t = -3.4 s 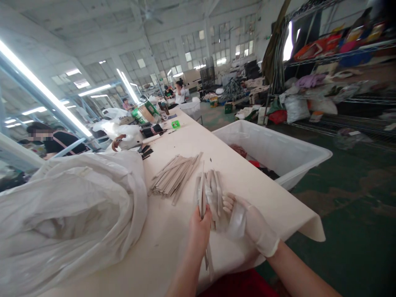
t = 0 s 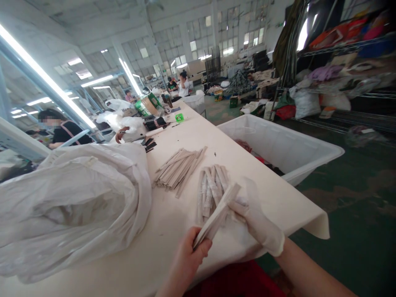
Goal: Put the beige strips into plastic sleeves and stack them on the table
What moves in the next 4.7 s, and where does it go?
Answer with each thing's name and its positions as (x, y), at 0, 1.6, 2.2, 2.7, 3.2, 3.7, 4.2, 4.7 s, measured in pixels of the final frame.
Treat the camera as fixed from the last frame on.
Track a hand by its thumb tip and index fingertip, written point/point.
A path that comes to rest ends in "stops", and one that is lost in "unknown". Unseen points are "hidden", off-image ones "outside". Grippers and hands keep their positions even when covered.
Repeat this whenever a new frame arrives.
bunch of beige strips: (216, 216) (220, 196) (209, 194) (208, 227) (205, 227) (199, 227) (216, 223) (219, 230)
small clear plastic sleeve: (246, 198) (234, 221) (236, 207) (250, 206) (253, 207) (251, 201) (252, 202) (241, 221)
left hand: (210, 238)/(210, 239) (222, 220)/(219, 220) (216, 215)/(213, 221) (195, 245)/(194, 238) (191, 246)/(194, 243) (187, 243)/(189, 240) (207, 240)/(206, 231) (210, 242)/(209, 230)
right hand: (221, 207)/(214, 210) (235, 194)/(224, 199) (218, 208)/(220, 220) (238, 186)/(239, 198) (235, 193)/(240, 209) (234, 198)/(241, 215) (233, 210)/(234, 224) (227, 205)/(217, 213)

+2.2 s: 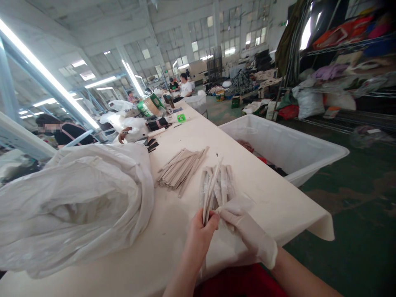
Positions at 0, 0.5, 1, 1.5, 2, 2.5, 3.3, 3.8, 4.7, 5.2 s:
bunch of beige strips: (211, 194) (210, 226) (207, 227) (201, 226) (218, 223) (221, 229) (211, 189) (217, 198) (214, 219) (219, 211)
small clear plastic sleeve: (238, 206) (251, 205) (254, 206) (253, 201) (253, 201) (243, 220) (247, 213) (239, 213) (238, 201) (228, 235)
left hand: (217, 215)/(215, 220) (197, 244)/(196, 237) (193, 245)/(196, 242) (189, 242)/(191, 239) (209, 239)/(208, 231) (212, 242)/(211, 229) (212, 190)/(215, 196) (218, 213)/(218, 219) (209, 229)/(208, 222) (206, 236)/(206, 234)
right hand: (220, 208)/(222, 219) (240, 186)/(240, 197) (237, 192)/(242, 209) (236, 198)/(243, 214) (235, 210)/(236, 223) (229, 205)/(219, 213) (243, 189)/(239, 186) (226, 206)/(223, 216) (224, 209)/(227, 220) (222, 213)/(215, 218)

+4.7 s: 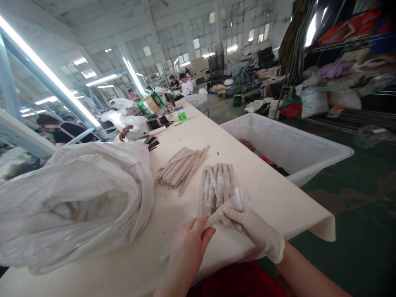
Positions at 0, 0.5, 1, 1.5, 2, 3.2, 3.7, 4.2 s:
bunch of beige strips: (213, 219) (219, 211) hidden hidden hidden hidden hidden hidden
small clear plastic sleeve: (239, 201) (228, 235) (241, 205) (233, 212) (252, 190) (245, 197) (233, 210) (232, 210)
single beige strip: hidden hidden hidden hidden hidden (213, 210) (216, 214) (221, 218)
left hand: (208, 229)/(207, 221) (205, 235)/(206, 234) unknown
right hand: (224, 209)/(227, 220) (222, 213)/(215, 218) (246, 192)/(242, 196) (227, 210)/(225, 219) (247, 189)/(253, 201) (243, 186)/(245, 199) (218, 212)/(222, 227) (226, 208)/(218, 215)

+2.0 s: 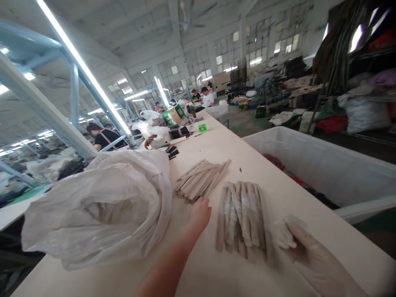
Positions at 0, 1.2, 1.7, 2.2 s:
small clear plastic sleeve: (295, 226) (286, 234) (269, 248) (268, 248)
single beige strip: hidden (242, 242) (245, 248) (252, 254)
left hand: (208, 208)/(209, 204) (212, 252)/(214, 237) (214, 266)/(217, 246) (236, 271)/(231, 258)
right hand: (287, 223)/(296, 241) (283, 219)/(286, 237) (250, 248)/(253, 268) (260, 244)/(247, 248)

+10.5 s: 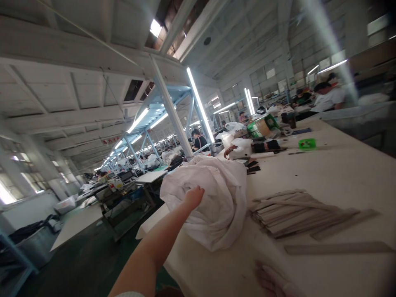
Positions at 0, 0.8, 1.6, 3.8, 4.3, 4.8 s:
large translucent plastic sheet: hidden hidden (179, 234) outside outside outside
left hand: (203, 197)/(201, 192) (184, 186)/(188, 186) (155, 248)/(169, 234) (208, 270)/(224, 270) (219, 265)/(232, 264) (265, 276)/(273, 276)

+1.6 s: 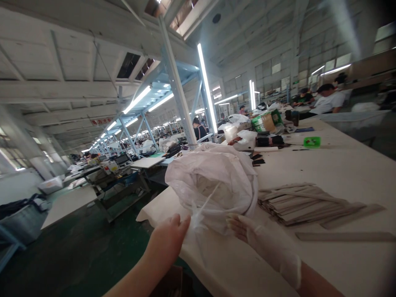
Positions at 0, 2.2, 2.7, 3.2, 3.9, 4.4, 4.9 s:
large translucent plastic sheet: (199, 218) outside outside (324, 285) (345, 279) (350, 283) (345, 294)
left hand: (175, 231)/(188, 218) (244, 254)/(261, 254) (251, 248)/(264, 248) (293, 259)/(300, 259) (288, 234)/(286, 243) outside/(313, 278) (295, 283)/(300, 286)
right hand: (239, 217)/(232, 217) (266, 247)/(256, 260) unknown

